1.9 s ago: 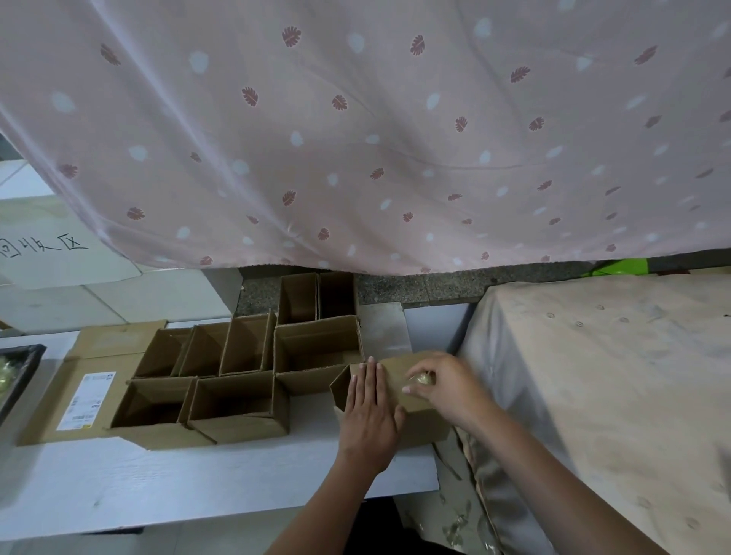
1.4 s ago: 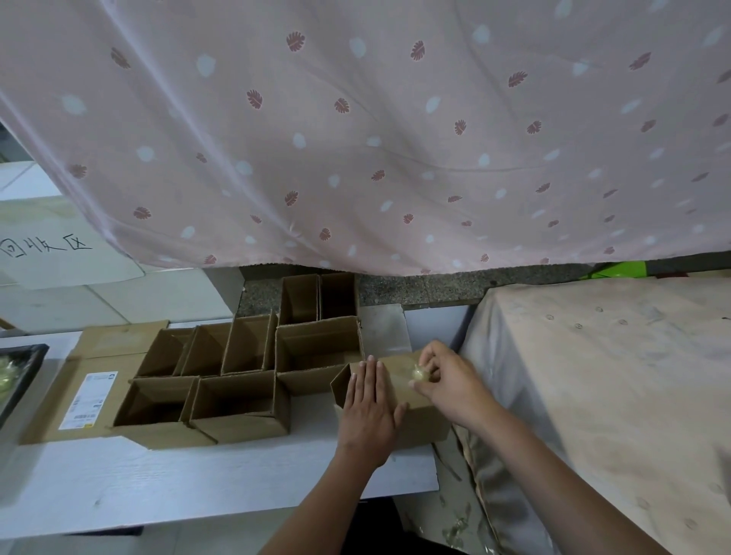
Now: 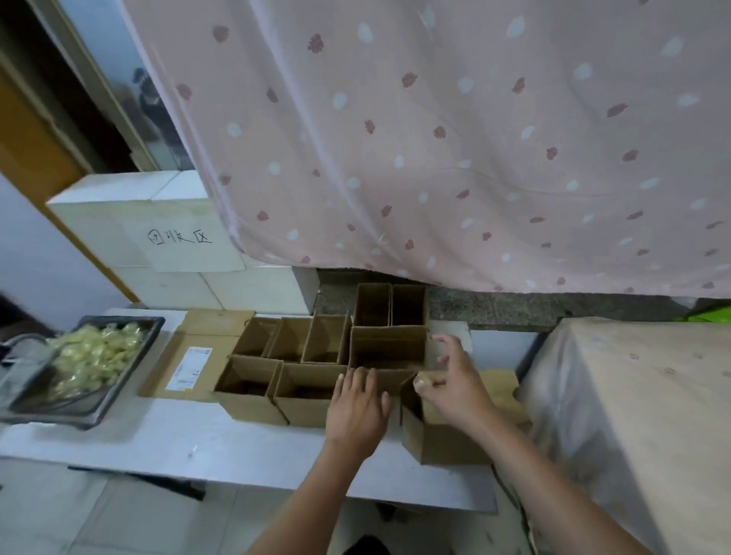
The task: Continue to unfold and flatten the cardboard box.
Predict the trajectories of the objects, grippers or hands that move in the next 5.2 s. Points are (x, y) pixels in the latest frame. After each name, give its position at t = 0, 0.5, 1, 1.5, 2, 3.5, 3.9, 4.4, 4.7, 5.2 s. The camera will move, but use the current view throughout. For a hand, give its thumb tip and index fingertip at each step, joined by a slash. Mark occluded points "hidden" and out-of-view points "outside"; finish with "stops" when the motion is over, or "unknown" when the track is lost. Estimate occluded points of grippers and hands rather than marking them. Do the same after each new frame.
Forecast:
crumpled ball of clear tape: (424, 383) (228, 377) (104, 366) (103, 345) hidden hidden hidden hidden hidden hidden
left hand: (386, 387)/(374, 364) (185, 408)/(179, 392) (36, 431)/(37, 423) (20, 383)/(19, 386) (34, 364)/(33, 362) (37, 337)/(47, 336) (108, 357)/(117, 349) (308, 404)/(311, 387) (379, 423)/(376, 404) (435, 407)/(432, 380)
right hand: (419, 380)/(424, 343) (220, 378)/(221, 393) (94, 379)/(101, 366) (99, 346)/(105, 338) (117, 345)/(122, 342) (54, 333)/(84, 320) (120, 358)/(150, 346) (326, 414)/(351, 406) (413, 429)/(436, 419) (449, 422)/(471, 385)

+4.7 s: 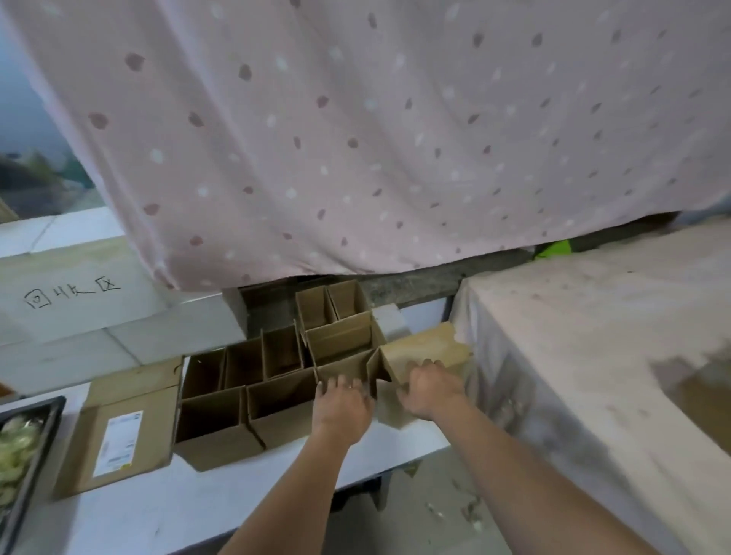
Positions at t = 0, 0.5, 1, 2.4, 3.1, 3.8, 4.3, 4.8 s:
brown cardboard box with notched flaps: (420, 368) (413, 370) (407, 374) (396, 394) (404, 413) (398, 407) (396, 407) (407, 407)
left hand: (368, 393)/(356, 383) (405, 366)/(393, 347) (411, 385)/(389, 337) (398, 375)/(394, 382) (403, 394)/(380, 389) (385, 389)/(379, 397) (373, 393)/(370, 398) (378, 386)/(364, 394)
right hand: (398, 384)/(411, 371) (420, 372)/(424, 339) (426, 379)/(402, 331) (423, 418)/(425, 358) (402, 378)/(421, 379) (402, 374)/(411, 382) (420, 369)/(421, 377) (400, 364)/(407, 364)

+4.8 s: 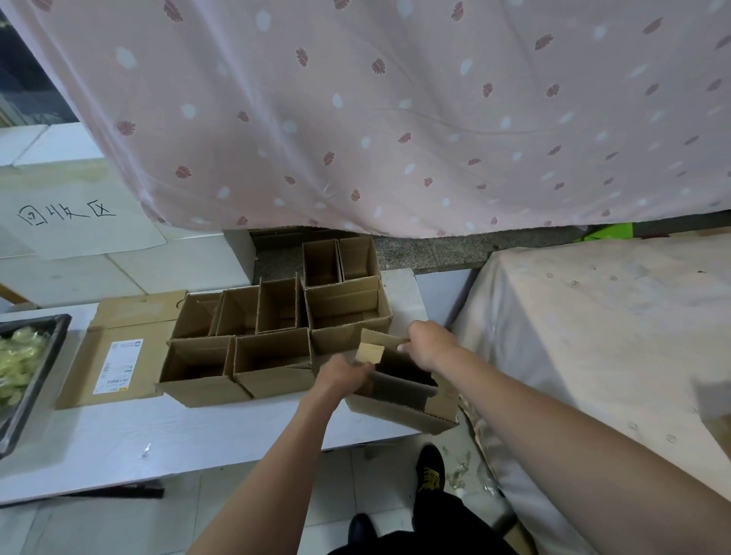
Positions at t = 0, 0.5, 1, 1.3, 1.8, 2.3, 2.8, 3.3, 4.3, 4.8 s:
left hand: (370, 363)/(355, 367) (370, 365)/(352, 369) (375, 369)/(362, 374) (360, 365)/(358, 373) (362, 355)/(355, 366) (385, 386)/(385, 385) (370, 403)/(369, 383) (373, 398)/(365, 378) (383, 385)/(369, 359) (399, 391)/(382, 362)
right hand: (398, 344)/(406, 345) (426, 328)/(468, 330) (423, 365)/(440, 365) (437, 362)/(442, 364) (437, 334)/(443, 335) (459, 367)/(462, 364) (443, 390)/(457, 389) (421, 397)/(435, 367) (391, 383)/(396, 354) (424, 351)/(436, 355)

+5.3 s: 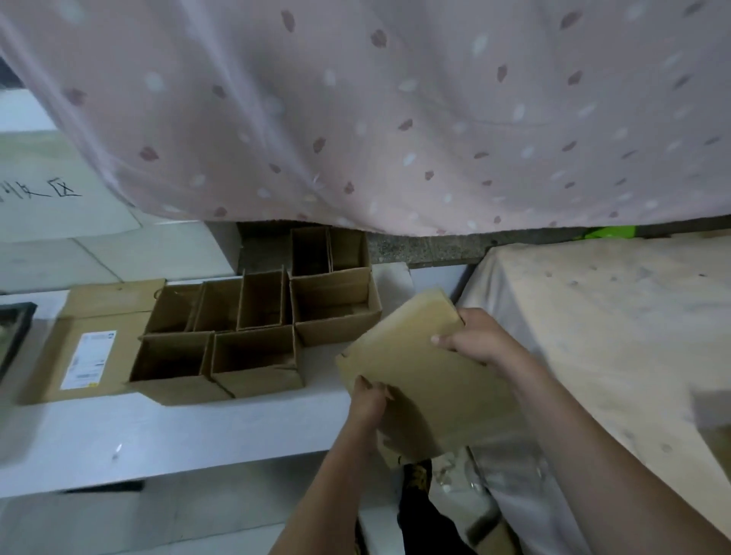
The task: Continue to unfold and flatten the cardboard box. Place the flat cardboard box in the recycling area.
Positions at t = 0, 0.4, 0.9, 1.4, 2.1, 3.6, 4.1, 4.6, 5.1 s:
brown cardboard box with notched flaps: (425, 378) (412, 287) (355, 276) (360, 290) (197, 356) outside (26, 309) (71, 330) (93, 336)
left hand: (379, 381)/(377, 375) (373, 321)/(355, 330) (346, 299)/(343, 292) (327, 319)/(305, 311) (147, 382)/(139, 393) outside (0, 325)/outside (63, 358)/(58, 337) (74, 362)/(67, 337)
right hand: (430, 337)/(436, 330) (431, 223)/(440, 211) (418, 261)/(428, 263) (402, 254)/(403, 257) (249, 320)/(267, 315) outside/(16, 298) (77, 307)/(97, 314) (103, 322)/(124, 331) (119, 335)/(143, 343)

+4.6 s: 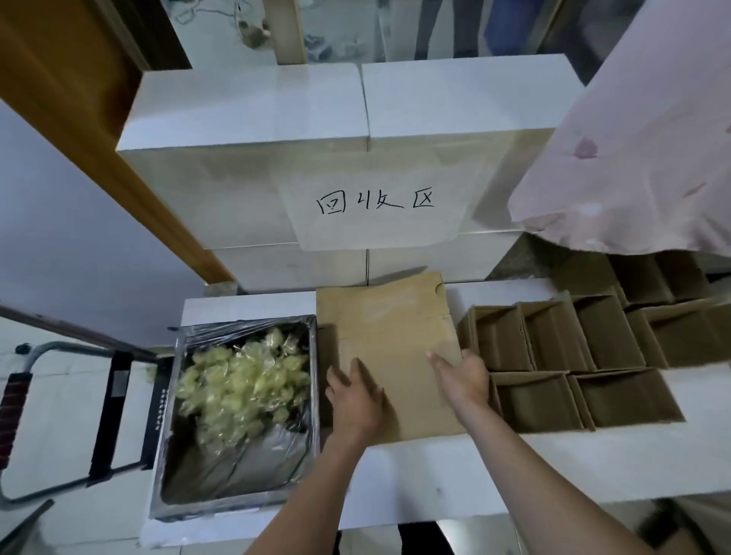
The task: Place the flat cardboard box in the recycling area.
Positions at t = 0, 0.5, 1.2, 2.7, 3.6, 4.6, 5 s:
brown cardboard box with notched flaps: (391, 357) (375, 353) (367, 347) (377, 360) stops
left hand: (377, 385)/(352, 357) (364, 383)/(345, 352) (367, 358)/(354, 330) (453, 308)/(421, 285) (709, 477)/(659, 426) outside outside/(712, 354)
right hand: (426, 350)/(441, 359) (398, 353)/(415, 359) (391, 354)/(395, 321) (486, 309)/(497, 284) outside outside outside

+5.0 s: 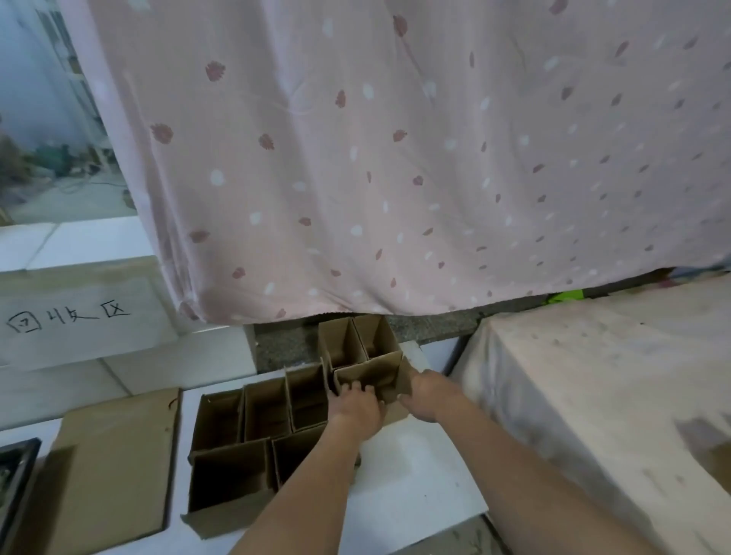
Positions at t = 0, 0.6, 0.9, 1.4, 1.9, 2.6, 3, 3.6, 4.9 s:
small brown cardboard box: (373, 383) (375, 388) (375, 395) (402, 379) (439, 400) (450, 426) stops
left hand: (380, 398)/(368, 393) (391, 413)/(383, 395) (391, 416)/(395, 415) (416, 400)/(421, 403) (439, 426)/(442, 417) (467, 427)/(438, 397) (481, 430)/(445, 396) stops
right hand: (398, 391)/(408, 379) (408, 376)/(421, 364) (416, 386)/(415, 388) (438, 372)/(437, 359) (471, 422)/(452, 360) (467, 416)/(456, 393) (461, 415)/(459, 406) (455, 415)/(457, 412) (501, 388)/(496, 388)

